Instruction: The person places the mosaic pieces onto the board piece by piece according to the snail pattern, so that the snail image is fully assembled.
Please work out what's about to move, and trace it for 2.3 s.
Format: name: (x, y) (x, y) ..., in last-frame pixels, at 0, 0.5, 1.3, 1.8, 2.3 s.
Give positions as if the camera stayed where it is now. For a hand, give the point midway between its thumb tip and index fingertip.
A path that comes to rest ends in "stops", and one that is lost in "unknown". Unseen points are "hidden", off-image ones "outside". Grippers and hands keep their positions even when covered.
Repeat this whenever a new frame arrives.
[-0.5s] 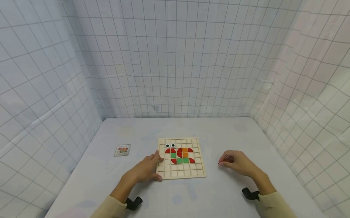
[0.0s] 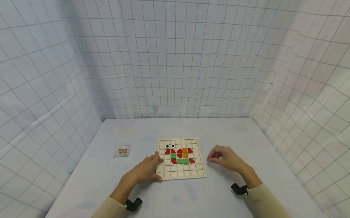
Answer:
small red mosaic piece: (208, 159) (197, 154) (192, 155) (191, 156) hidden
right hand: (203, 160) (190, 156) (187, 158) (186, 157) unknown

